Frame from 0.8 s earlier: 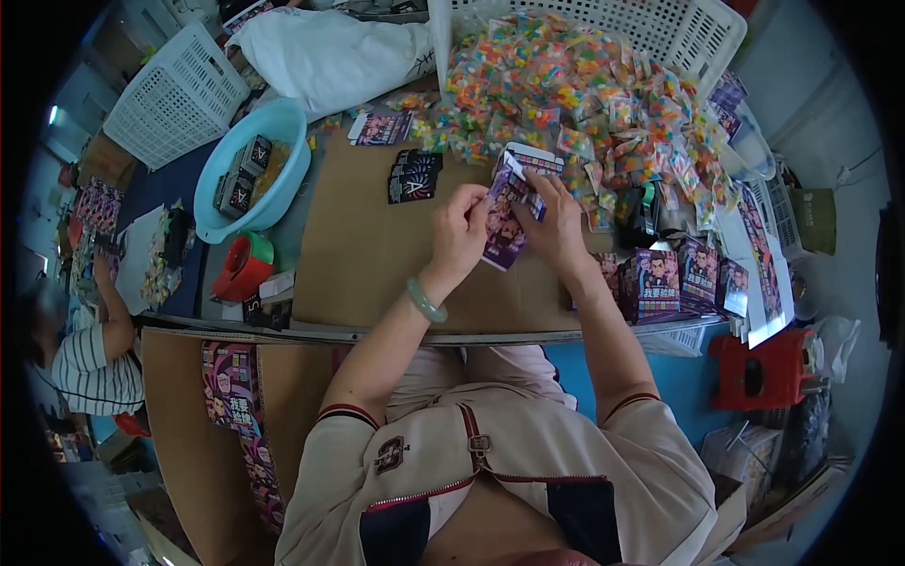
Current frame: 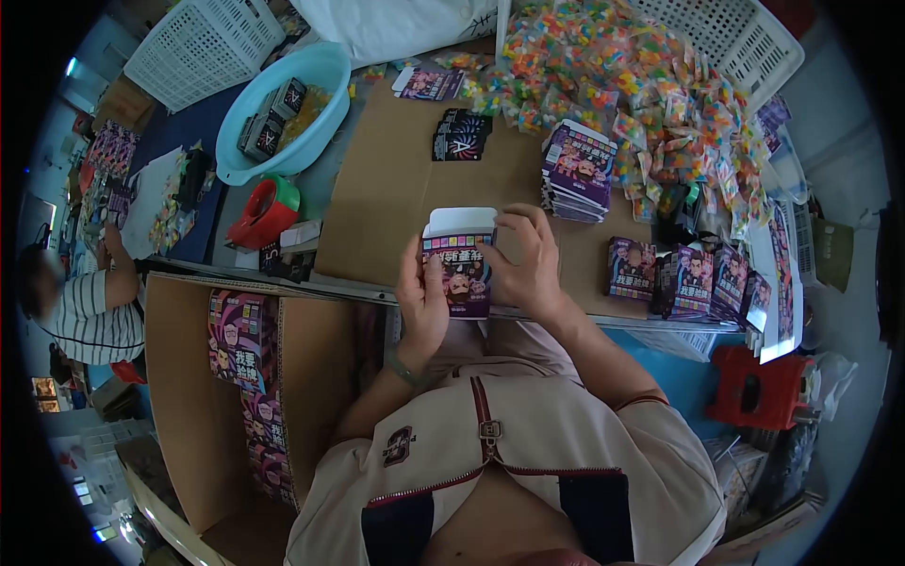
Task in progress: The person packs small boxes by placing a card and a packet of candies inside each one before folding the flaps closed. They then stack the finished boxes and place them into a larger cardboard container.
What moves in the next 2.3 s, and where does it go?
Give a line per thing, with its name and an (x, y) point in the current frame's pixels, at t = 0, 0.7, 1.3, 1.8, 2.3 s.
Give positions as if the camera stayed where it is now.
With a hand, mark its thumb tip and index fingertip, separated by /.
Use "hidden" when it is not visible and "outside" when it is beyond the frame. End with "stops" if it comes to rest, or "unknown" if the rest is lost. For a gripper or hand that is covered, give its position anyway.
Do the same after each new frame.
small purple printed box: (458, 272) (486, 353) stops
left hand: (443, 260)/(434, 234) (459, 331)/(459, 332) (473, 333)/(474, 327) (473, 325)/(481, 324) (471, 340)/(477, 325)
right hand: (492, 233)/(504, 216) (510, 332)/(507, 325) (511, 330)/(509, 327) (513, 326)/(513, 327) (518, 335)/(510, 328)

